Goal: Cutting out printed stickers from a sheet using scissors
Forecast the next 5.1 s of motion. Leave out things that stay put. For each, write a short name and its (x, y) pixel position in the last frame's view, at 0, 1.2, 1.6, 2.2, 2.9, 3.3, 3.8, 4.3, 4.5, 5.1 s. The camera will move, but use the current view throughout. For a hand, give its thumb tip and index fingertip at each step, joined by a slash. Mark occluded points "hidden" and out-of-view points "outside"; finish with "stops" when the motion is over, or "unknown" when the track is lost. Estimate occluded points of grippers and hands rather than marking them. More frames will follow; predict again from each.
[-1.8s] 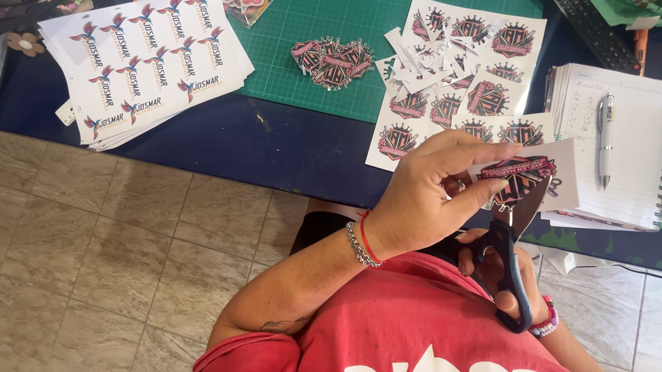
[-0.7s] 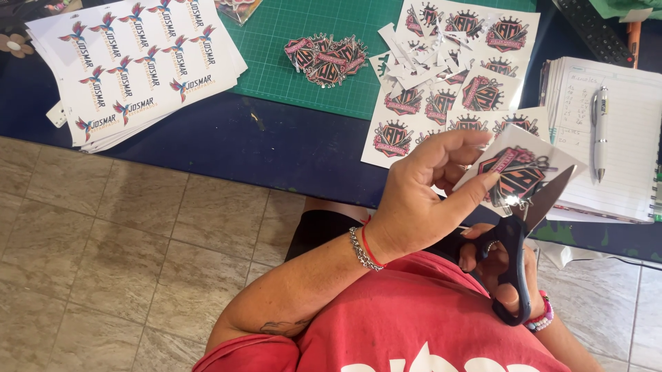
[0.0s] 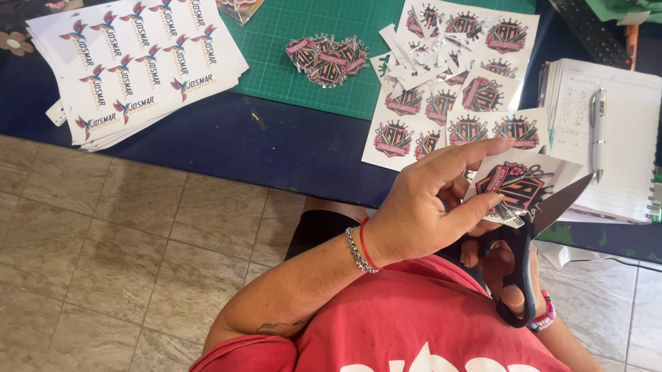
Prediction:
dark-handled scissors: (523, 231) (541, 226) (543, 227) (548, 224) (550, 222) (552, 221) (551, 221) (549, 222) (547, 221) (538, 223)
paper piece with pink and black crown logo sticker: (517, 186) (528, 201) (535, 208) (550, 215) (566, 221) (578, 225) (567, 221) (552, 215) (539, 205) (527, 184)
left hand: (494, 198)/(506, 145) (505, 195)/(509, 162) (514, 203)/(526, 167) (521, 220)/(514, 185) (525, 212)/(517, 207) (534, 221)/(521, 215) (525, 210)/(516, 207) (530, 218)/(515, 187) (516, 200)/(512, 174) (514, 202)/(515, 173)
right hand: (518, 299)/(473, 229) (519, 294)/(483, 230) (521, 291)/(496, 229) (511, 287)/(507, 234) (514, 285)/(493, 255) (512, 282)/(501, 241) (511, 282)/(511, 261) (510, 283)/(508, 263) (513, 282)/(498, 235) (503, 280)/(497, 246)

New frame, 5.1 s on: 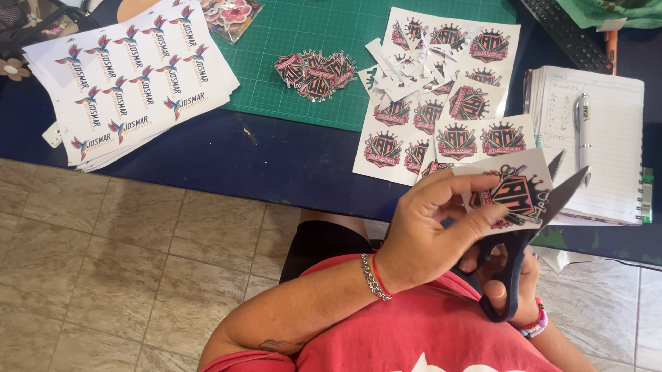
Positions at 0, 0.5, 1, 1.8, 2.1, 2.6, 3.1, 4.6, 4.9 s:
dark-handled scissors: (525, 229) (529, 230) (525, 233) (512, 237) (514, 237) (511, 237) (503, 240) (481, 245) (479, 244)
paper piece with pink and black crown logo sticker: (508, 193) (509, 197) (508, 193) (497, 184) (498, 187) (498, 178) (507, 174) (512, 185) (509, 187)
left hand: (497, 211)/(497, 183) (496, 219)/(498, 186) (492, 213)/(494, 187) (484, 209)/(481, 166) (483, 209)/(484, 170) (481, 199)/(476, 153) (482, 184)/(476, 149) (495, 174)/(497, 136) (494, 174)/(496, 143)
right hand: (494, 288)/(488, 254) (499, 291)/(488, 255) (501, 290)/(484, 241) (496, 299)/(471, 243) (501, 301)/(473, 243) (501, 302)/(482, 260) (494, 304)/(478, 266) (486, 309)/(451, 256) (484, 309)/(450, 257)

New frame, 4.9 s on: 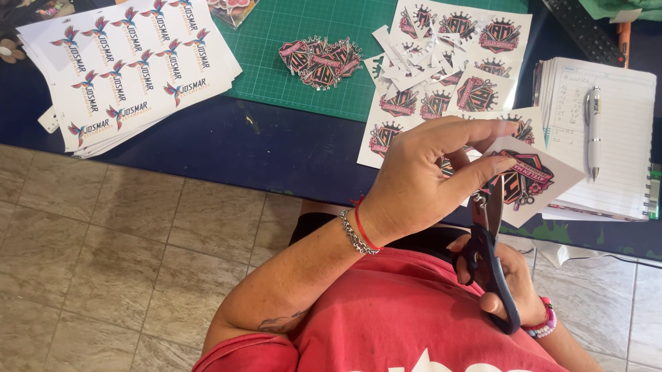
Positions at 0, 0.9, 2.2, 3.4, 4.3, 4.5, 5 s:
dark-handled scissors: (485, 237) (492, 235) (516, 232) (523, 233) (537, 235) (542, 233) (546, 230)
paper piece with pink and black crown logo sticker: (522, 177) (521, 177) (520, 176) (514, 187) (527, 204) (531, 210) (538, 213)
left hand: (506, 164)/(510, 131) (498, 171)/(498, 144) (501, 190)/(502, 153) (496, 194)/(505, 133) (500, 193)/(488, 171) (506, 205)/(510, 171) (511, 211)/(521, 183)
right hand: (489, 301)/(454, 249) (498, 303)/(453, 244) (509, 306)/(464, 232) (512, 303)/(474, 236) (513, 299)/(508, 253) (517, 301)/(487, 238) (516, 298)/(493, 239)

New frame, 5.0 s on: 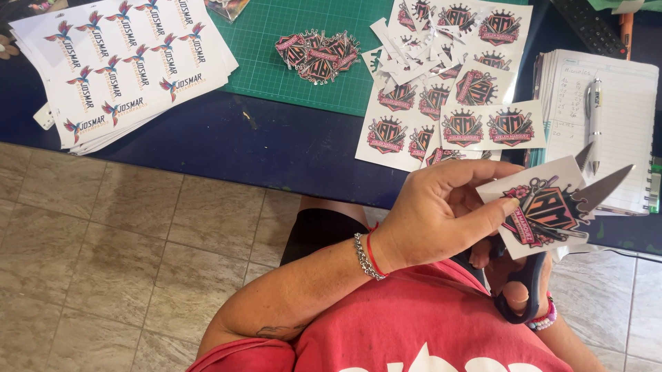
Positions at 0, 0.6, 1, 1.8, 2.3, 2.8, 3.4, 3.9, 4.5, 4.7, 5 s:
dark-handled scissors: (547, 226) (548, 226) (547, 225) (550, 222) (548, 221) (543, 220) (551, 224) (544, 225) (534, 228) (531, 228) (525, 229)
paper piece with pink and black crown logo sticker: (539, 209) (548, 217) (565, 227) (571, 226) (548, 215) (531, 200) (528, 200) (522, 196) (517, 186) (515, 183) (515, 172)
left hand: (512, 207)/(522, 178) (515, 193)/(514, 194) (524, 210)/(515, 212) (533, 213)/(527, 204) (526, 212)/(523, 193) (518, 219)/(504, 153) (513, 218)/(518, 166) (501, 200)/(509, 177) (499, 203)/(498, 174) (494, 196)/(498, 176) (502, 196)/(499, 152)
right hand: (516, 295)/(493, 235) (516, 295)/(495, 230) (511, 292)/(500, 261) (510, 289)/(509, 264) (512, 287)/(513, 260) (511, 288)/(508, 261) (528, 298)/(503, 223) (523, 294)/(505, 239) (522, 295)/(488, 235) (520, 295)/(488, 236) (517, 296)/(483, 238)

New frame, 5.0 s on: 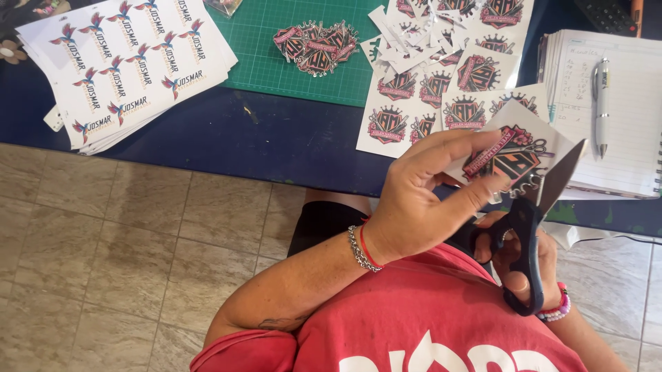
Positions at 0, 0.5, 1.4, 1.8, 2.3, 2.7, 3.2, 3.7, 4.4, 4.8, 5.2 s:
dark-handled scissors: (526, 215) (520, 215) (506, 219) (507, 216) (507, 218) (510, 216) (514, 214) (508, 219) (503, 221) (509, 216) (512, 214)
paper piece with pink and black crown logo sticker: (511, 157) (523, 147) (538, 146) (542, 149) (543, 153) (546, 152) (544, 151) (549, 159) (541, 160) (540, 154) (532, 154)
left hand: (498, 182)/(495, 137) (493, 168)/(495, 141) (500, 155)/(495, 120) (504, 158)/(505, 133) (502, 163)/(505, 137) (503, 165)/(502, 139) (504, 166)/(502, 139) (511, 164)/(510, 127) (512, 161)/(512, 130) (499, 167)/(485, 137) (499, 171)/(477, 133)
right hand: (518, 282)/(484, 225) (512, 283)/(483, 236) (504, 287)/(473, 235) (514, 289)/(464, 227) (512, 289)/(463, 219) (513, 288)/(465, 219) (512, 285)/(470, 223) (508, 290)/(468, 229) (505, 291)/(468, 230) (504, 285)/(480, 238) (503, 282)/(480, 234)

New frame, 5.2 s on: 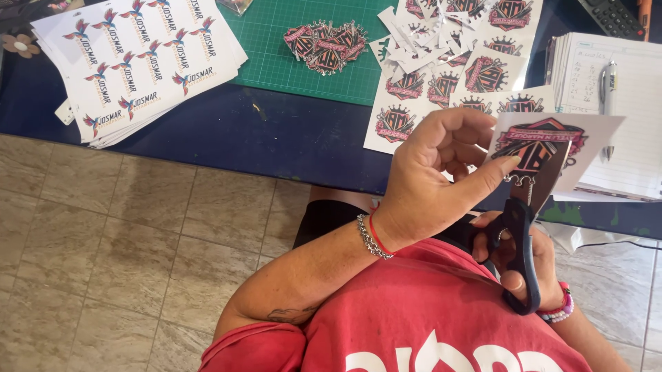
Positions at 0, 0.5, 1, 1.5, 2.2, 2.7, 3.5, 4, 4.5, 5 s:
dark-handled scissors: (519, 212) (530, 212) (531, 214) (543, 213) (555, 214) (566, 210) (575, 208) (575, 210) (569, 205) (562, 208)
paper piece with pink and black crown logo sticker: (543, 150) (529, 155) (524, 160) (526, 172) (546, 183) (558, 190) (586, 201) (588, 202) (560, 191) (548, 187)
left hand: (510, 167)/(488, 129) (508, 166)/(502, 131) (508, 169)/(500, 139) (517, 183)/(524, 117) (521, 176)/(523, 143) (528, 185)/(520, 162) (544, 201)/(527, 184) (545, 202)/(528, 185) (538, 212)/(522, 154) (526, 201)/(517, 173)
right hand: (510, 279)/(486, 232) (521, 285)/(477, 214) (520, 280)/(490, 220) (523, 276)/(500, 222) (530, 277)/(504, 210) (531, 274)/(509, 217) (531, 273)/(507, 216) (531, 273)/(504, 232) (526, 274)/(505, 243) (525, 274)/(512, 223)

